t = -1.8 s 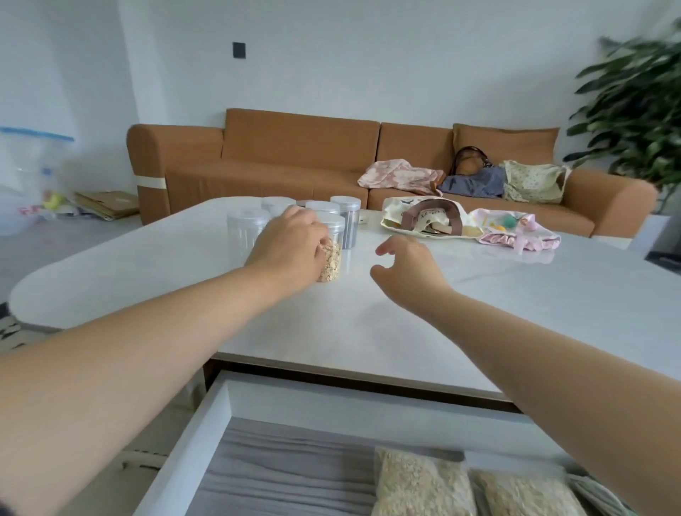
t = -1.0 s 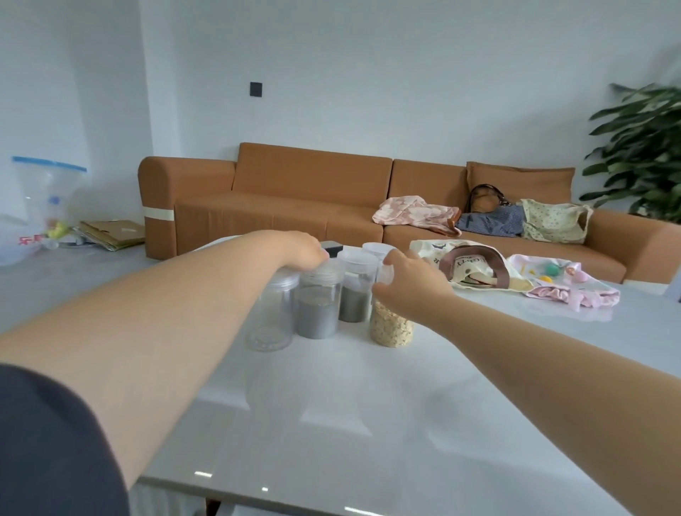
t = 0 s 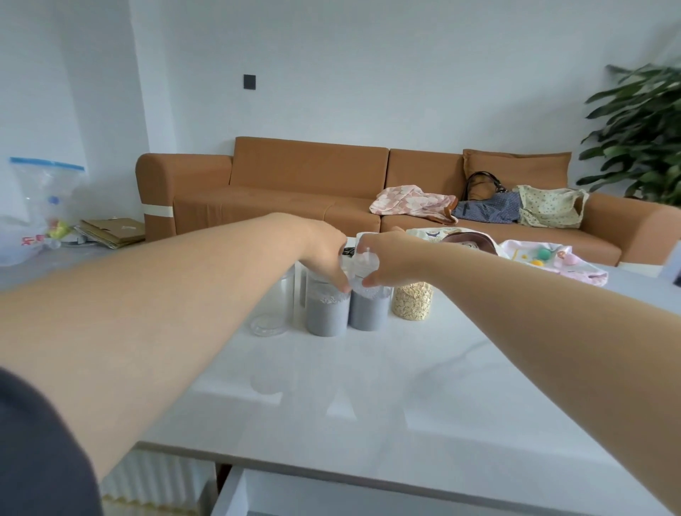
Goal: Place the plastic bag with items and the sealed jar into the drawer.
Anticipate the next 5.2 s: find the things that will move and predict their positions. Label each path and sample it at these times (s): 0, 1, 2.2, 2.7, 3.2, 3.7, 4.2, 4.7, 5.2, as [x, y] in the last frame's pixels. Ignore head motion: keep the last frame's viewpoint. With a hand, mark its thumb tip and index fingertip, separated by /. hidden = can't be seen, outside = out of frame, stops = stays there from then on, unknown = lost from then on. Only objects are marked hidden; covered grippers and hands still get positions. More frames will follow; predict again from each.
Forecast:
jar of gray powder: [327, 301] [407, 458] outside outside outside outside stops
jar of gray powder: [369, 296] outside outside outside outside outside stops
left hand: [353, 289]/[337, 253] [466, 462]/[420, 348] outside/[303, 489] outside/[281, 464] outside/[277, 462] [327, 492]/[302, 501] [341, 321]/[331, 335] [342, 252]/[331, 239] [346, 273]/[327, 254]
right hand: [360, 279]/[356, 248] [481, 446]/[474, 357] outside/[355, 494] outside/[392, 479] outside outside [409, 352]/[415, 354] [387, 265]/[392, 244] [361, 240]/[369, 230]

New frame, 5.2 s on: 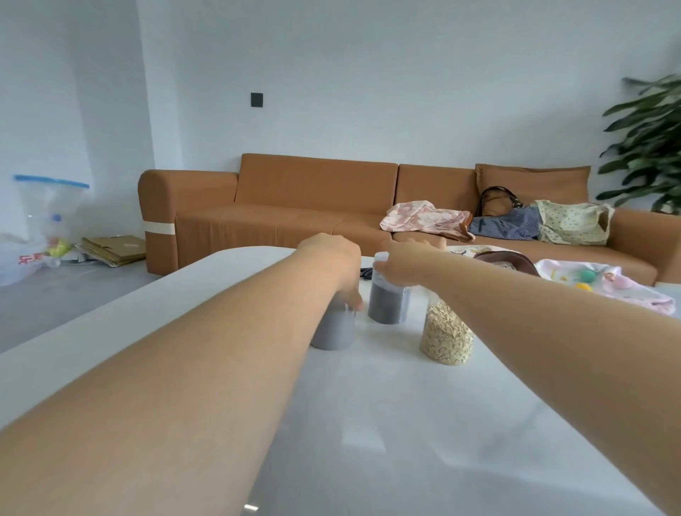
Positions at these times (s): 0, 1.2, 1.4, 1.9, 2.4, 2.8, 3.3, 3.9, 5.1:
jar of gray powder: [334, 314] [403, 456] outside outside outside outside outside outside outside
jar of dark gray powder: [389, 291] [507, 480] outside outside outside outside outside outside outside
left hand: [364, 303]/[341, 280] [495, 509]/[433, 353] outside/[477, 440] unknown
right hand: [380, 262]/[389, 249] [483, 453]/[477, 366] outside/[588, 484] unknown

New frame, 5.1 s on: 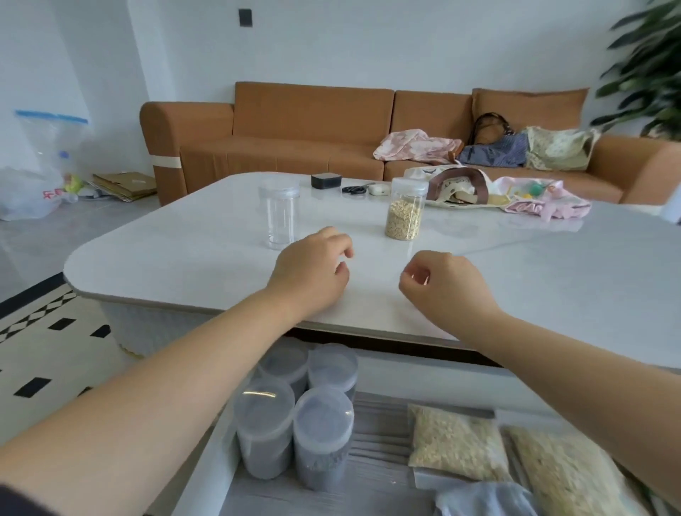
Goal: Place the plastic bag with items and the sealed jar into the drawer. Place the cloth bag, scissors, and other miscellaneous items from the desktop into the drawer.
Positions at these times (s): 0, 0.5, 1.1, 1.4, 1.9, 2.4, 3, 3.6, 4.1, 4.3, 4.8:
clear jar of oats: [405, 209] [406, 202] [379, 231] [429, 268] [478, 395] [423, 474] [364, 496] [307, 490] [317, 499] [317, 499] hidden
empty clear jar: [280, 215] [282, 203] [336, 225] [373, 257] [387, 380] [347, 480] [252, 500] [226, 496] [247, 497] hidden hidden
white drawer with metal handle: [442, 452] [442, 452] [442, 452] [442, 452] [442, 452] [442, 452] [442, 452] [442, 452] [442, 452] outside [497, 451]
left hand: [338, 260]/[351, 255] [313, 212]/[249, 188] [354, 231]/[305, 179] [395, 261]/[371, 202] [405, 363]/[394, 293] [349, 501]/[385, 422] [254, 499]/[319, 446] [256, 497]/[281, 444] outside/[377, 496] outside [434, 437]/[450, 309]
right hand: [403, 271]/[403, 276] [375, 205]/[429, 200] [365, 225]/[404, 198] [408, 244]/[440, 212] [455, 381]/[477, 312] [397, 474]/[393, 380] outside/[356, 449] [293, 501]/[308, 495] [409, 504]/outside outside [483, 452]/[483, 332]

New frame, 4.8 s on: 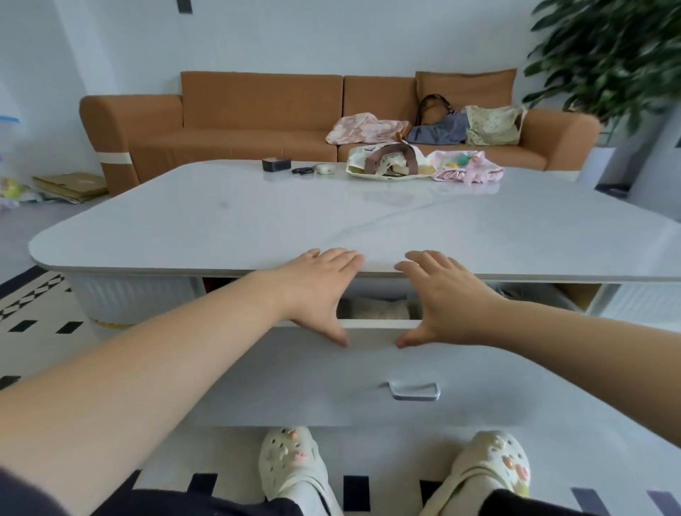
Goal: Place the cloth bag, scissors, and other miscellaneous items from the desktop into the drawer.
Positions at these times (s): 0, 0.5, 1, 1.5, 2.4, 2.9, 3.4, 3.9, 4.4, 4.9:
white drawer with metal handle: [410, 351] [402, 329] [405, 331] [398, 326] [399, 318] hidden hidden hidden hidden hidden
left hand: [355, 339]/[367, 247] [358, 301]/[367, 237] [376, 298]/[365, 249] [376, 279]/[365, 242] [364, 254]/[351, 239] [334, 194]/[338, 193] [348, 179]/[351, 175] [363, 185]/[366, 187] [465, 157]/[462, 164] [539, 145]/[532, 149]
right hand: [388, 341]/[391, 261] [380, 300]/[384, 240] [408, 304]/[390, 249] [398, 288]/[393, 247] [406, 271]/[402, 245] [364, 189]/[365, 186] [369, 171]/[371, 178] [384, 185]/[386, 189] [500, 146]/[500, 149] [586, 141]/[581, 145]

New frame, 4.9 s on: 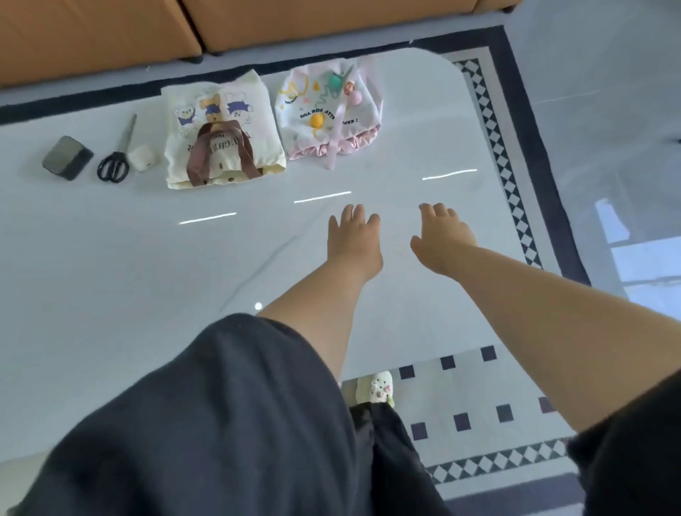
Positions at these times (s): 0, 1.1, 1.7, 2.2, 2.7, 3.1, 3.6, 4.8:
left hand: [365, 243]/[368, 220] [614, 155]/[602, 122] [582, 17]/outside outside outside outside outside [199, 73]/[207, 98]
right hand: [419, 231]/[426, 207] outside/[665, 116] outside outside outside outside outside [158, 69]/[172, 91]

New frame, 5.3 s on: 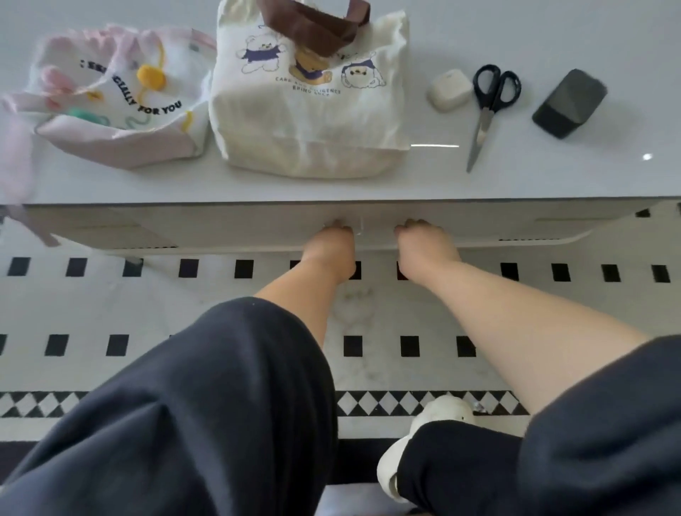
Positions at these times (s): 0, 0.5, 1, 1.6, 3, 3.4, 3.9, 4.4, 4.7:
white drawer with metal handle: [346, 225] [343, 249] [343, 283] [341, 293] stops
cream tote bag with brown handles: [311, 85] [311, 85] [311, 85] [311, 85] [339, 150] [350, 204] [340, 258] stops
left hand: [335, 252]/[341, 236] [348, 301]/[348, 289] [325, 295]/[327, 296] [323, 301]/[323, 306] [273, 133]/[267, 172] [334, 244]/[291, 199] [315, 281]/[300, 273] [293, 240]/[286, 258] [299, 243]/[280, 247]
right hand: [413, 247]/[402, 233] [430, 292]/[416, 259] [434, 297]/[429, 307] [427, 304]/[423, 313] [383, 138]/[413, 160] [363, 257]/[382, 237] [362, 294]/[373, 274] [363, 281]/[369, 281] [362, 259]/[368, 265]

